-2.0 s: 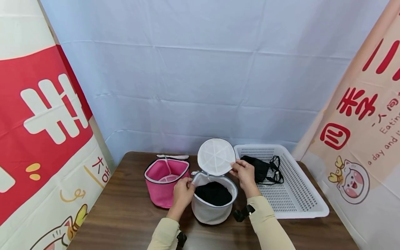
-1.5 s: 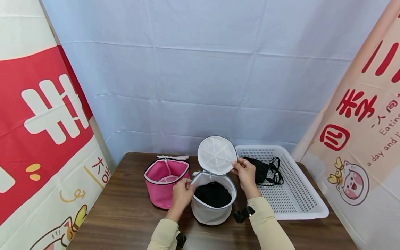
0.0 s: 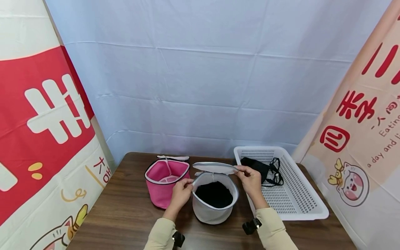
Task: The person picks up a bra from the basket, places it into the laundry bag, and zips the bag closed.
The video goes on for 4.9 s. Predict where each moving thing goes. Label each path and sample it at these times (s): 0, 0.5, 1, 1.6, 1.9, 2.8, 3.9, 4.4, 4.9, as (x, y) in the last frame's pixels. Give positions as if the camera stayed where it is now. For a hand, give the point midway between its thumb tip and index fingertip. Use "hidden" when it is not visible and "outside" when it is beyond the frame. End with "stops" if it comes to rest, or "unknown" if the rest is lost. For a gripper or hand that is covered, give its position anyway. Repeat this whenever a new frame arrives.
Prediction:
right hand: (239, 169) (240, 172) (240, 174) (241, 177) (241, 179) (240, 179) (230, 172) stops

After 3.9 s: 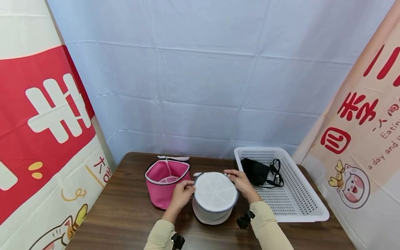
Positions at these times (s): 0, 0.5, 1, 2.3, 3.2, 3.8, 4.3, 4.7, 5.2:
left hand: (199, 185) (200, 185) (200, 185) (208, 175) (212, 176) (211, 177) (209, 178) (207, 178) (203, 179)
right hand: (231, 173) (233, 174) (233, 174) (230, 174) (229, 175) (229, 175) (231, 176) (234, 177) (236, 180)

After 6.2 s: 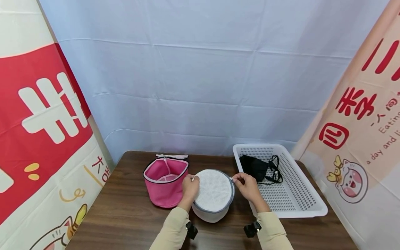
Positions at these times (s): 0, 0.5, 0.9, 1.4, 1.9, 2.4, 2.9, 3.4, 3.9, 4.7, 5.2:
left hand: (201, 177) (202, 175) (206, 173) (213, 171) (217, 169) (220, 168) (218, 171) (217, 171) (214, 171) (207, 173) (204, 175)

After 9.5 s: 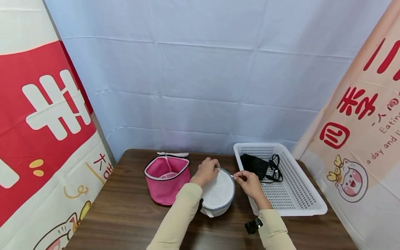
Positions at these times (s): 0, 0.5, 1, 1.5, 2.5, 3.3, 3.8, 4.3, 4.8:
left hand: (223, 169) (223, 169) (220, 169) (211, 168) (203, 171) (202, 173) (206, 170) (217, 165) (227, 168)

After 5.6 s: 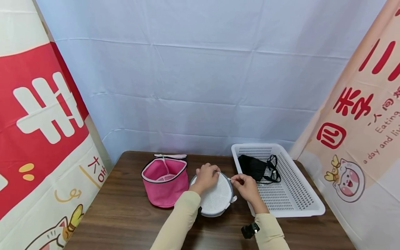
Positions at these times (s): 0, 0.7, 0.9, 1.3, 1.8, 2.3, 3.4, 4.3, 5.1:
left hand: (224, 172) (215, 170) (212, 170) (208, 170) (209, 168) (208, 169) (207, 174) (199, 175) (189, 174)
right hand: (236, 180) (237, 178) (238, 179) (239, 178) (240, 179) (241, 179) (242, 180) (246, 175) (250, 171)

